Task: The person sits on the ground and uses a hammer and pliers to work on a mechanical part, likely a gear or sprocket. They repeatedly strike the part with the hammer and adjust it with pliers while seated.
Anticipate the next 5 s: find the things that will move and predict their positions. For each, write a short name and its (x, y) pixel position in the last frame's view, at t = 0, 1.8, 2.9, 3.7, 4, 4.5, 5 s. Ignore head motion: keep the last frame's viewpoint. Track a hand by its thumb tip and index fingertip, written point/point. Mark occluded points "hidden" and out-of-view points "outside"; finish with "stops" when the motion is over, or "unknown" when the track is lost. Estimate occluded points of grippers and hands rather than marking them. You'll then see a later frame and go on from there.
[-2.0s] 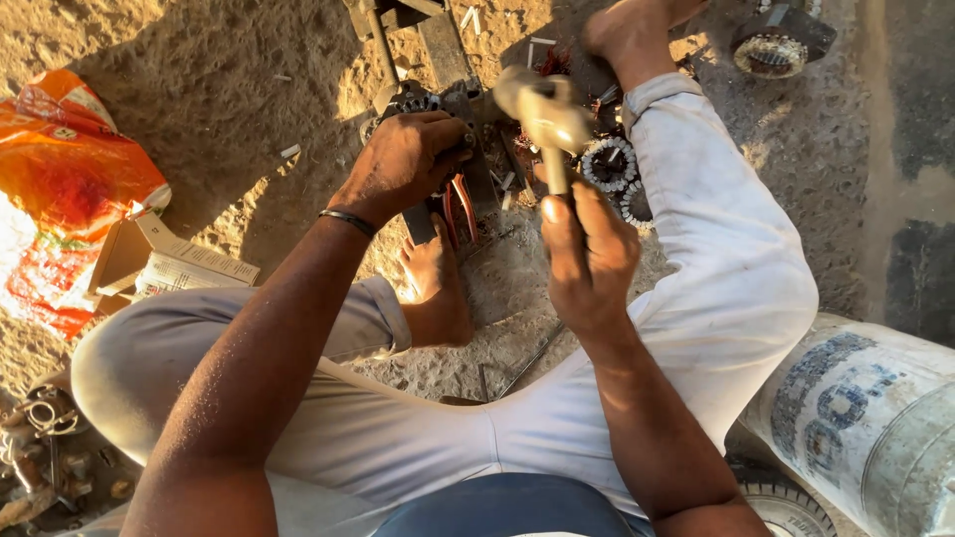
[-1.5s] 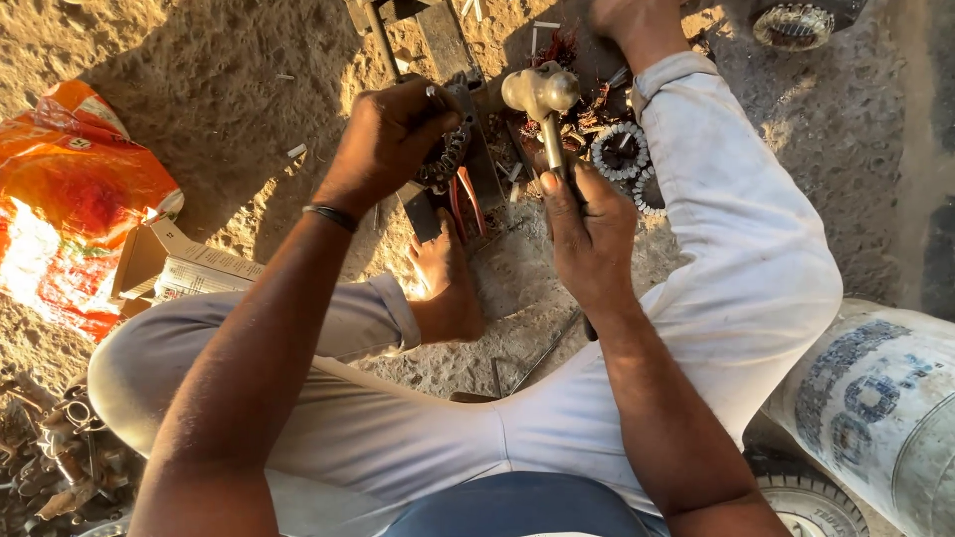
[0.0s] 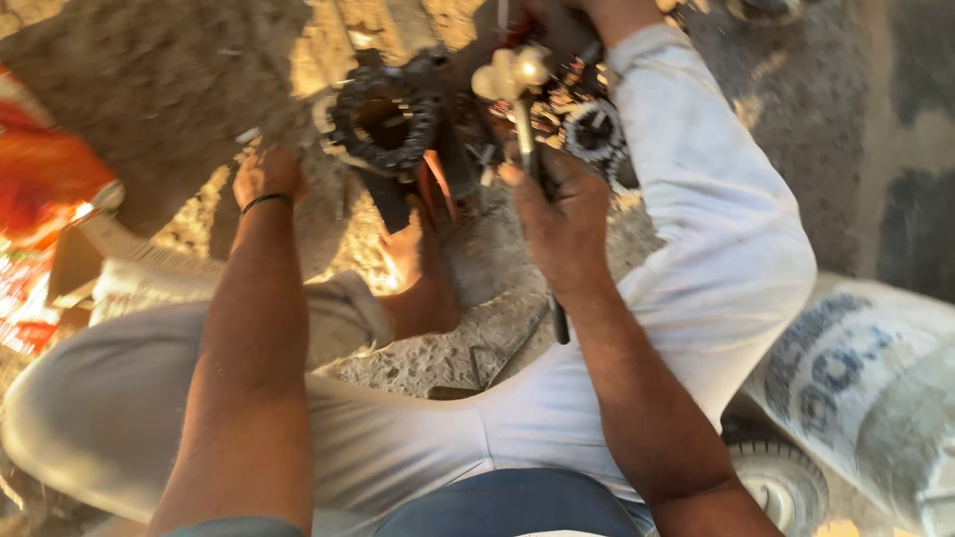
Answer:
ball-peen hammer: (528, 149) hidden (610, 214) (591, 212) (588, 211) (509, 159) (481, 151)
short round-headed metal punch: hidden hidden hidden (401, 76) (418, 93) (440, 102) (444, 99)
left hand: (301, 157)/(297, 155) (367, 209)/(348, 182) (513, 221)/(509, 221) (419, 91)/(420, 94) (436, 104)/(435, 104) (442, 111)/(443, 108) (448, 110)/(446, 104)
right hand: (510, 167)/(507, 164) (528, 258)/(524, 233) (605, 204)/(589, 203) (580, 194)/(578, 203) (572, 192)/(574, 201) (514, 193)/(513, 175) (485, 170)/(491, 167)

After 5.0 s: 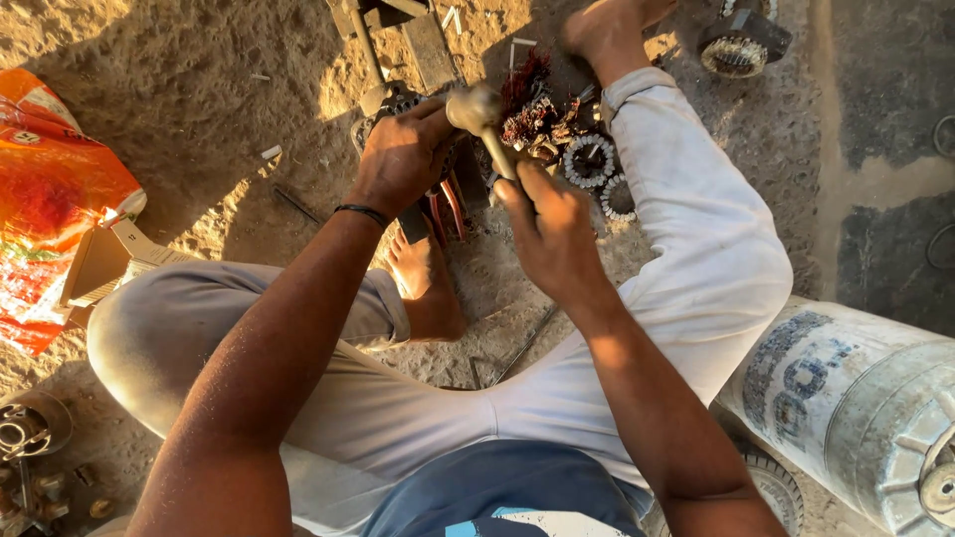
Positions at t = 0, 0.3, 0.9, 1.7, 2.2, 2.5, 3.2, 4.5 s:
ball-peen hammer: (504, 164) (541, 169) (563, 168) (539, 167) (542, 172) (548, 175) (548, 180) (549, 142)
short round-headed metal punch: (459, 122) (460, 121) (464, 123) (462, 126) (458, 132) (423, 47) (442, 106) (465, 112)
left hand: (463, 132)/(461, 127) (462, 129)/(456, 131) (457, 128)/(461, 129) (464, 133)/(459, 134) (469, 130)/(459, 134) (434, 66)/(422, 80) (456, 112)/(441, 119) (465, 124)/(455, 124)
right hand: (508, 180)/(511, 179) (534, 197)/(527, 178) (559, 196)/(550, 172) (535, 185)/(523, 182) (536, 191)/(523, 185) (541, 183)/(533, 184) (538, 192)/(529, 182) (536, 171)/(528, 163)

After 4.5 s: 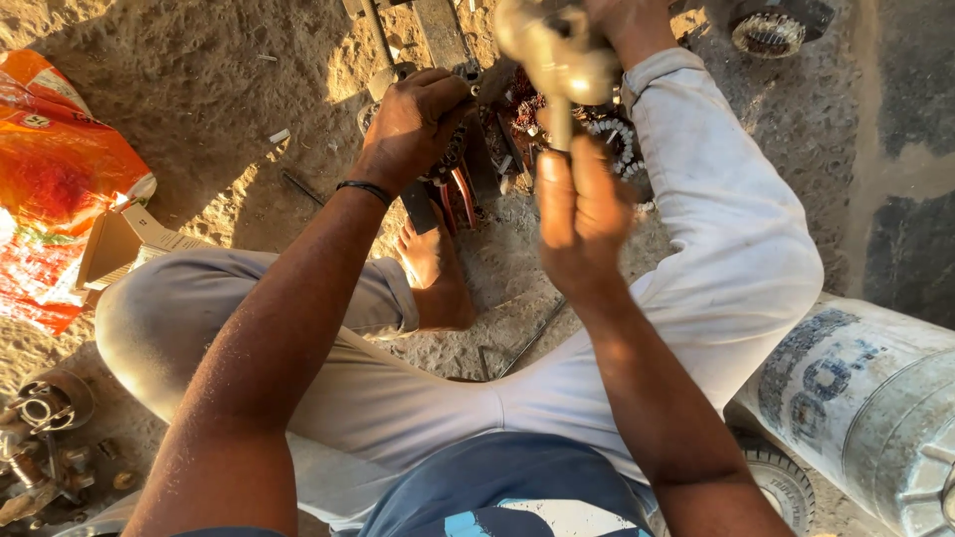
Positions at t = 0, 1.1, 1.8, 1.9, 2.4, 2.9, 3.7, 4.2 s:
ball-peen hammer: (560, 127) (542, 142) (542, 142) (513, 144) (506, 157) (533, 160) (555, 159) (578, 147)
dark slotted motor stator: (430, 127) (430, 127) (430, 127) (430, 127) (430, 127) (430, 127) (472, 131) (495, 128)
short round-headed metal punch: (473, 92) (464, 104) (463, 105) hidden hidden hidden hidden (379, 51)
left hand: (473, 105)/(463, 105) (471, 111)/(465, 104) (472, 107)/(466, 103) (472, 108)/(469, 100) (470, 107)/(464, 107) (461, 111)/(456, 106) (448, 178)/(423, 71) (400, 112)/(410, 62)
right hand: (545, 158)/(537, 149) (529, 161)/(516, 155) (528, 165)/(518, 162) (519, 167)/(509, 166) (501, 172)/(497, 173) (519, 161)/(513, 171) (536, 151)/(530, 151) (555, 150)/(547, 159)

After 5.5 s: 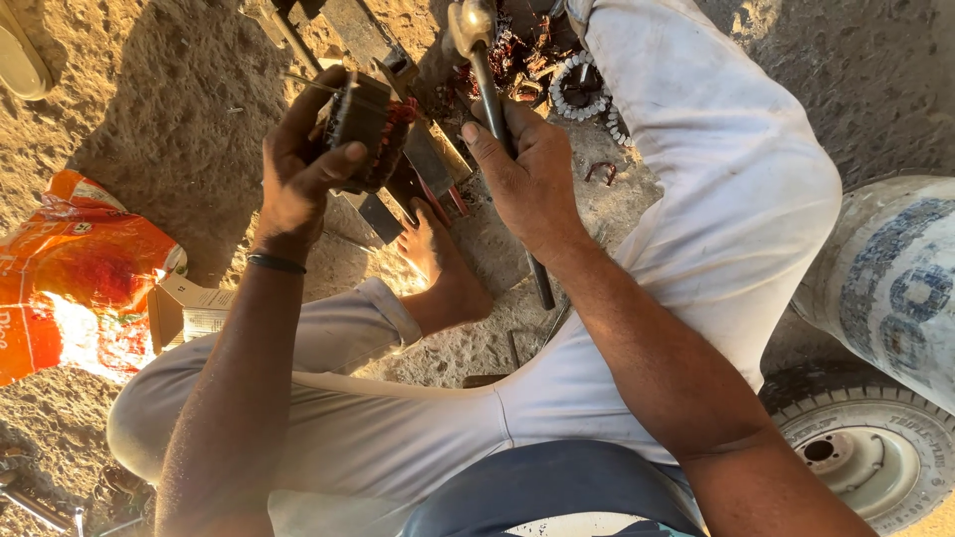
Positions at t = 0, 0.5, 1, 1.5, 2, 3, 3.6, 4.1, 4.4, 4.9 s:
ball-peen hammer: (494, 112) (501, 110) (476, 139) (491, 108) (496, 124) (453, 205) stops
red-handled pliers: (440, 197) (440, 197) (440, 197) (440, 197) (440, 197) (440, 197) (462, 216) (480, 231) (533, 231) (494, 115)
left hand: (359, 155)/(337, 71) (388, 192)/(343, 94) (421, 168)/(304, 79) (423, 162)/(299, 76) (430, 165)/(311, 71) (386, 146)/(325, 57) (393, 138)/(343, 69) (407, 125)/(357, 54) (438, 152)/(362, 67) (422, 149)/(346, 70)
right hand: (468, 129)/(474, 142) (469, 128)/(472, 125) (452, 178)/(429, 151) (440, 165)/(446, 173) (471, 119)/(483, 123) (368, 97)/(409, 116) (411, 217)/(418, 181) (445, 243)/(455, 243) (545, 267)/(548, 263) (499, 199)/(463, 127)

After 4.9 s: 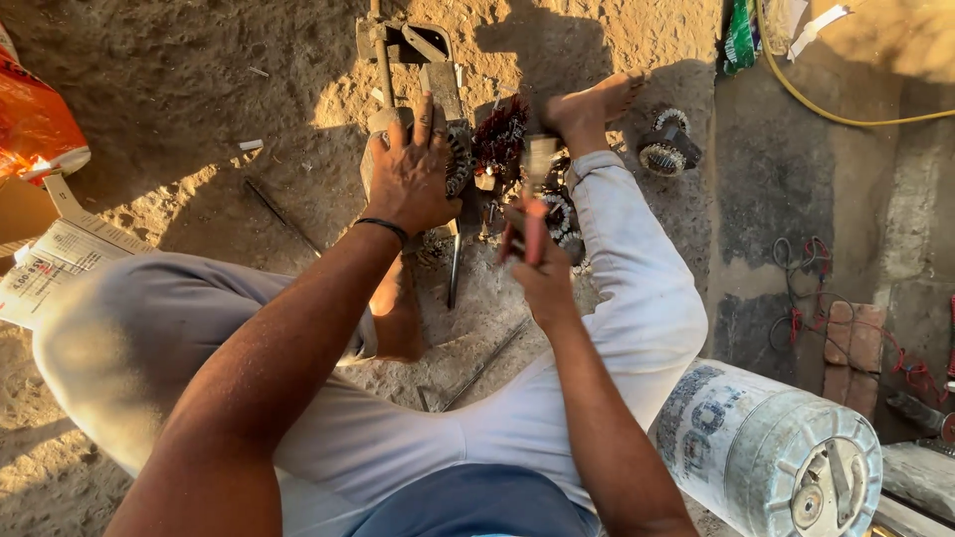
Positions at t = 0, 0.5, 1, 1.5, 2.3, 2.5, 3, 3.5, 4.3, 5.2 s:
ball-peen hammer: (455, 261) (455, 261) (455, 261) (455, 261) (455, 261) (455, 261) (455, 261) (455, 261) (455, 261) (471, 229)
dark slotted motor stator: (443, 158) (443, 170) (447, 168) (445, 164) (444, 171) (449, 169) (457, 169) (454, 137) (441, 172) (441, 172)
red-handled pliers: (533, 209) (482, 184) (488, 187) (488, 167) (488, 190) (507, 238) (519, 221) (511, 237) (453, 344) (453, 344)
short round-headed metal punch: hidden hidden hidden hidden hidden hidden hidden hidden (445, 87) (467, 139)
left hand: (465, 204)/(439, 121) (480, 197)/(435, 104) (462, 175)/(442, 102) (458, 181)/(438, 109) (462, 179)/(449, 112) (475, 194)/(454, 137) (475, 161)/(486, 138) (502, 76)/(486, 9) (461, 88)/(458, 86) (471, 140)/(465, 131)
right hand: (517, 264)/(517, 205) (488, 233)/(482, 182) (496, 240)/(507, 230) (506, 226)/(509, 198) (498, 248)/(501, 204) (502, 271)/(504, 223) (500, 235)/(506, 229) (488, 247)/(486, 243) (462, 257)/(473, 266) (447, 235)/(470, 215)

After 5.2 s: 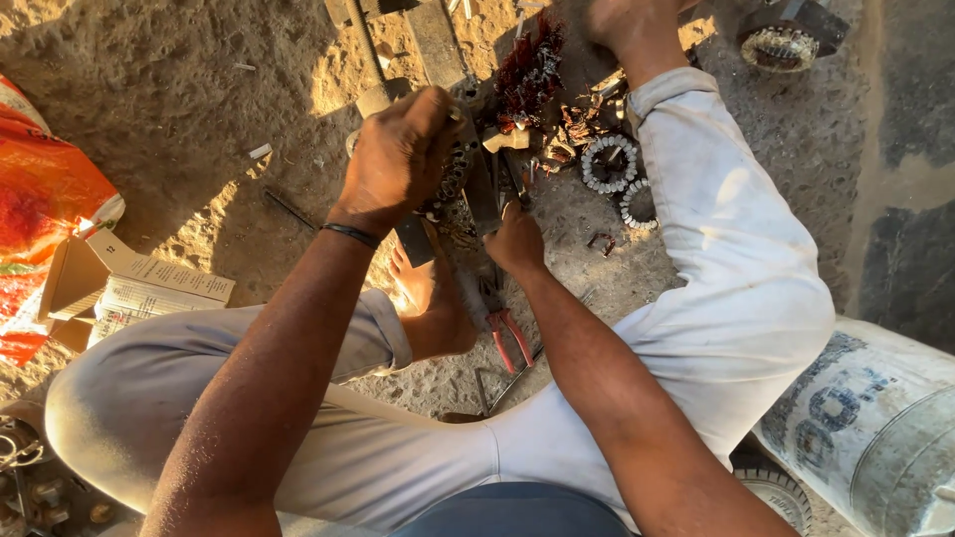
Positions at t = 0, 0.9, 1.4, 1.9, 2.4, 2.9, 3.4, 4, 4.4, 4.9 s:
ball-peen hammer: (504, 201) (533, 173) (563, 188) (532, 173) (528, 170) (557, 177) (561, 177) (528, 191) (530, 189) (551, 181)
short round-headed metal punch: (454, 116) (459, 114) (433, 100) (454, 106) (453, 102) (447, 105) (419, 96) (447, 120) (450, 118) hidden
left hand: (461, 116)/(449, 107) (454, 117)/(454, 109) (447, 107)/(435, 113) (453, 119)/(451, 113) (452, 113)/(443, 115) (450, 115)/(438, 120) (441, 102)/(422, 111) (449, 120)/(440, 120) (452, 118)/(434, 125) (455, 111)/(452, 121)
right hand: (474, 217)/(501, 185) (536, 227)/(526, 240) (563, 239)/(546, 229) (542, 223)/(530, 221) (543, 218)/(533, 218) (562, 219)/(548, 218) (563, 219)/(550, 216) (540, 239)/(527, 230) (539, 233)/(524, 224) (557, 234)/(547, 214)

